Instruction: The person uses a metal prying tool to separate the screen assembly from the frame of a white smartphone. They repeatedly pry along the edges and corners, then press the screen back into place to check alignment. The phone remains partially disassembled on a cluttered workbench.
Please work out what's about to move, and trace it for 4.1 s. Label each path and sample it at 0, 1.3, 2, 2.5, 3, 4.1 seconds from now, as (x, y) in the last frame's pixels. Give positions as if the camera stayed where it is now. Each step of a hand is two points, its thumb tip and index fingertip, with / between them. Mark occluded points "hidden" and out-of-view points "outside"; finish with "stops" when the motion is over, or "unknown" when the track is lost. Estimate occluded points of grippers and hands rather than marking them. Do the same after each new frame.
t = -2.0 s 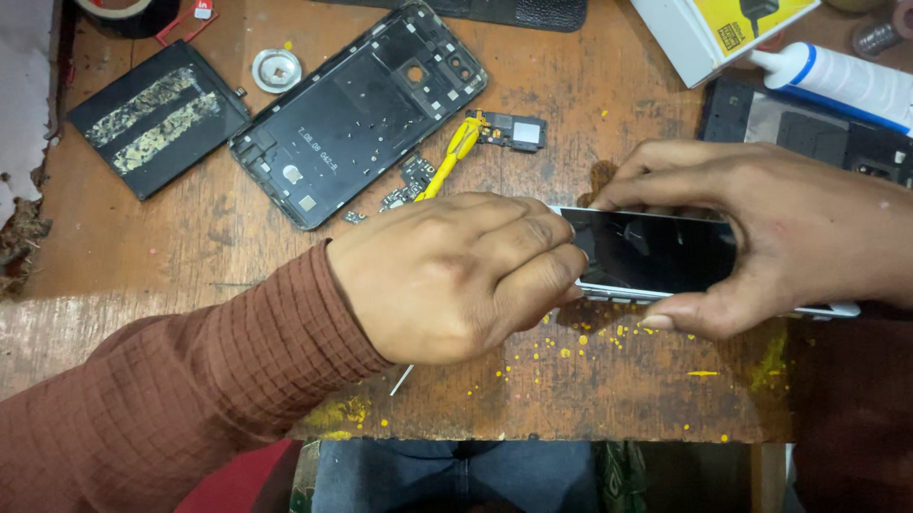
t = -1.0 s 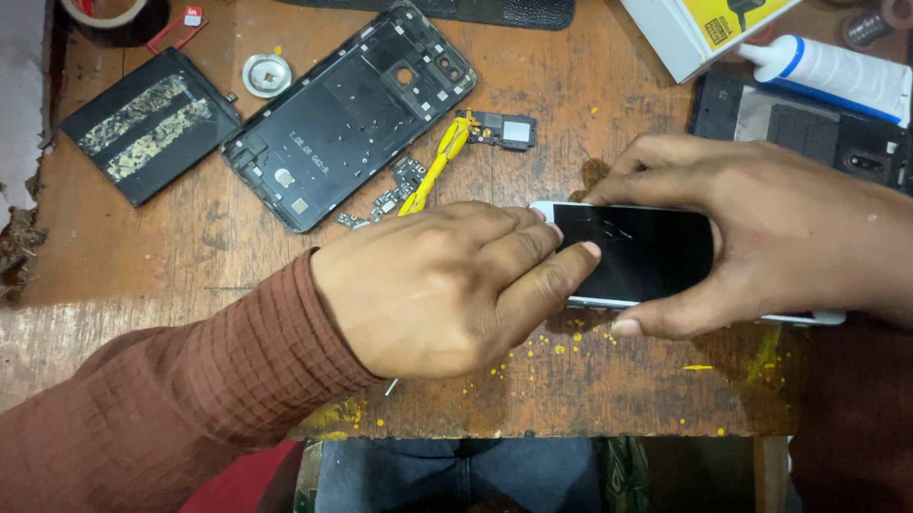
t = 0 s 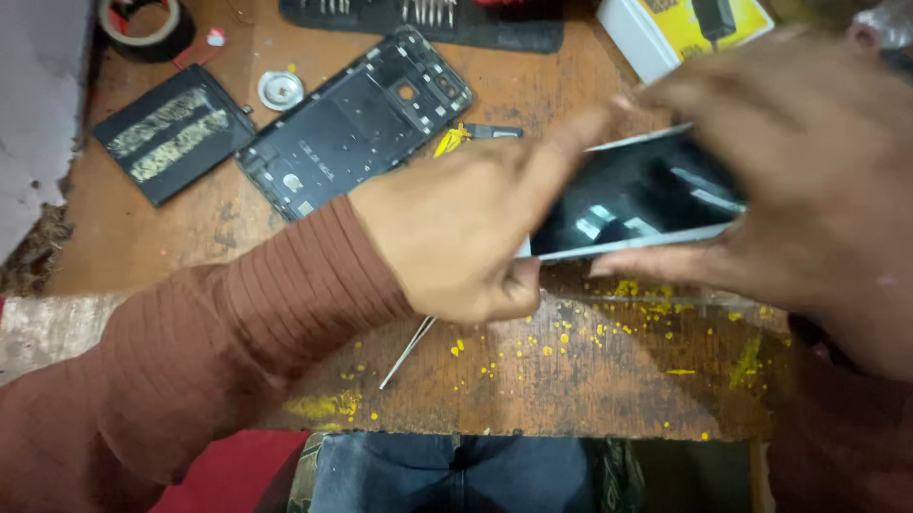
white smartphone: (673, 188) (625, 80) (628, 84) (632, 81) (623, 96) (619, 104)
left hand: (512, 259)/(601, 95) (519, 217)/(480, 47) (537, 214)/(506, 69) (538, 234)/(542, 31) (518, 248)/(517, 30) (526, 235)/(549, 50)
right hand: (625, 268)/(655, 94) (598, 184)/(626, 67) (651, 127)/(611, 111) (637, 164)/(613, 147) (597, 192)/(598, 180) (601, 198)/(586, 148)

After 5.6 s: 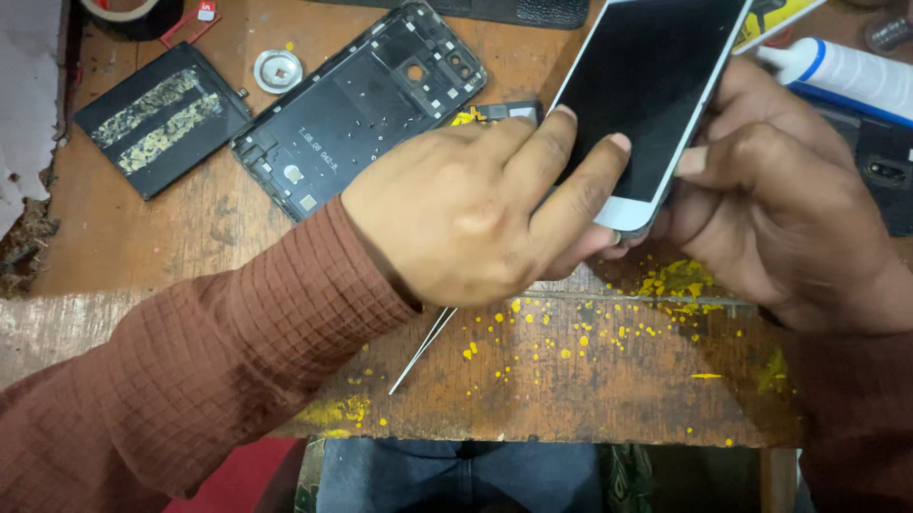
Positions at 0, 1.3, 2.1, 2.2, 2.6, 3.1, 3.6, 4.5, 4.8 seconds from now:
white smartphone: (649, 93) (629, 104) (619, 112) (617, 111) (611, 110) (620, 106) (608, 53) (602, 60) (602, 72)
left hand: (596, 249)/(605, 139) (541, 205)/(585, 126) (563, 210)/(613, 117) (567, 214)/(612, 122) (574, 231)/(612, 126) (556, 213)/(619, 112) (486, 113)/outside (492, 95)/outside (509, 95)/outside
right hand: (701, 159)/(634, 90) (724, 116)/(622, 110) (713, 119)/(623, 125) (715, 123)/(616, 119) (711, 129)/(621, 120) (718, 115)/(620, 120) (640, 109)/(710, 50) (617, 167)/outside (587, 187)/outside

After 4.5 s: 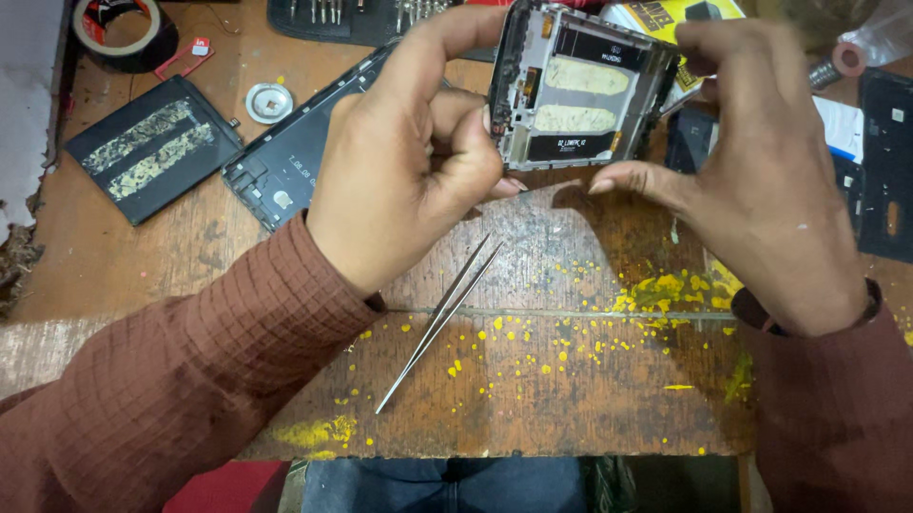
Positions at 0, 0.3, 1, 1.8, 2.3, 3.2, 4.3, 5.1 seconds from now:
white smartphone: (585, 91) (586, 103) (607, 126) (746, 19) (718, 77) (726, 77) (658, 112) (643, 136)
left hand: (480, 123)/(493, 11) (497, 124)/(504, 19) (507, 166)/(556, 48) (525, 194)/(600, 102) (543, 197)/(586, 137) (534, 209)/(574, 149) (565, 253)/(595, 84) (536, 281)/(625, 85)
right hand: (602, 191)/(689, 35) (573, 211)/(652, 27) (585, 182)/(640, 43) (701, 139)/outside (672, 152)/(642, 25) (671, 190)/(670, 10) (603, 238)/(639, 80) (586, 276)/(594, 126)

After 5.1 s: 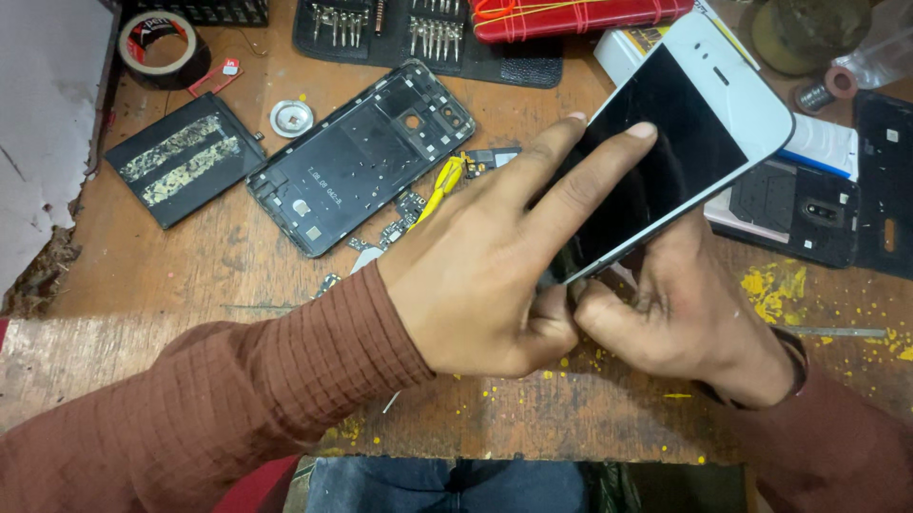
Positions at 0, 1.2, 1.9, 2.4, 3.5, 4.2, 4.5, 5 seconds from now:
white smartphone: (649, 164) (637, 164) (634, 169) (616, 165) (607, 159) (600, 159) (603, 165) (612, 165)
left hand: (545, 300)/(634, 121) (543, 310)/(624, 137) (542, 311)/(628, 133) (544, 299)/(626, 138) (529, 295)/(638, 121) (530, 294)/(632, 118) (536, 294)/(639, 102) (533, 304)/(629, 106)
right hand: (592, 295)/(601, 152) (598, 281)/(616, 134) (592, 281)/(607, 138) (575, 289)/(590, 154) (670, 186)/(697, 45) (649, 192)/(692, 46) (668, 171)/(687, 43) (655, 182)/(679, 45)

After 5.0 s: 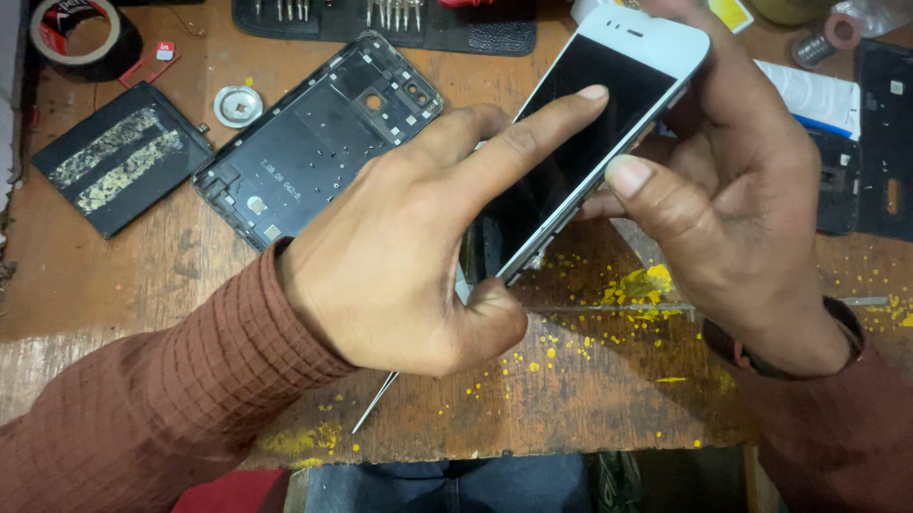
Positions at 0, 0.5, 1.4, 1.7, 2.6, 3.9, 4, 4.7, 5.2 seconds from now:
white smartphone: (571, 150) (576, 150) (572, 148) (564, 149) (555, 152) (524, 150) (526, 144) (563, 172) (562, 182)
left hand: (495, 306)/(582, 81) (510, 296)/(610, 74) (501, 296)/(595, 105) (500, 298)/(591, 108) (502, 303)/(580, 110) (465, 287)/(551, 121) (466, 282)/(533, 102) (468, 297)/(514, 110) (462, 305)/(517, 116)
right hand: (620, 167)/(642, 7) (615, 179)/(644, 28) (670, 129)/(669, 31) (687, 127)/(666, 43) (687, 112)/(651, 42) (659, 129)/(640, 31) (658, 129)/(645, 26) (539, 262)/(577, 82) (529, 277)/(587, 62)

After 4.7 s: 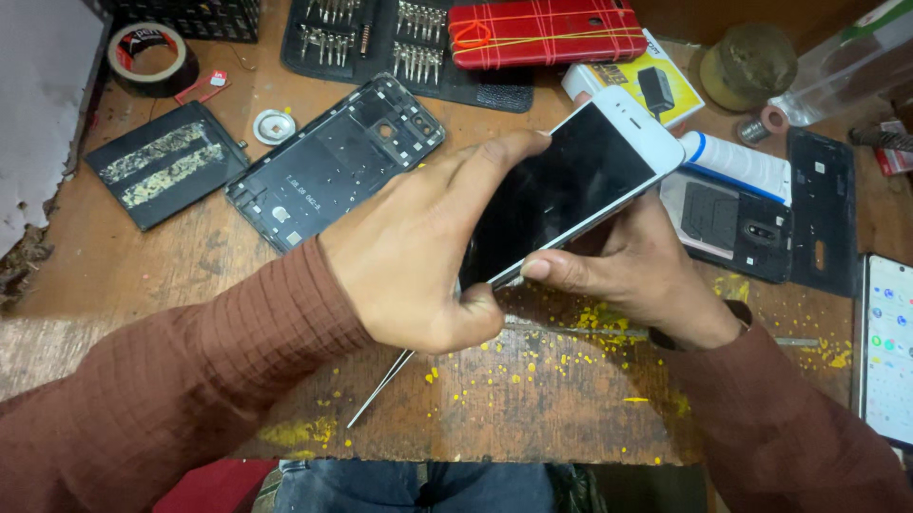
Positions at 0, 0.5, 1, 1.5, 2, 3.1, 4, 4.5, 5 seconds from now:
white smartphone: (559, 192) (559, 199) (561, 197) (578, 182) (570, 191) (616, 186) (601, 178) (605, 183) (624, 176)
left hand: (475, 291)/(523, 137) (469, 298)/(527, 142) (474, 301)/(525, 143) (490, 295)/(526, 123) (481, 295)/(537, 123) (546, 312)/(586, 215) (523, 281)/(559, 209) (524, 291)/(560, 214) (517, 284)/(561, 206)
right hand: (536, 268)/(572, 125) (527, 279)/(580, 109) (532, 265)/(589, 116) (545, 259)/(569, 141) (537, 280)/(604, 113) (661, 186)/(573, 141) (641, 225)/(559, 128) (645, 236)/(562, 119) (639, 240)/(588, 107)

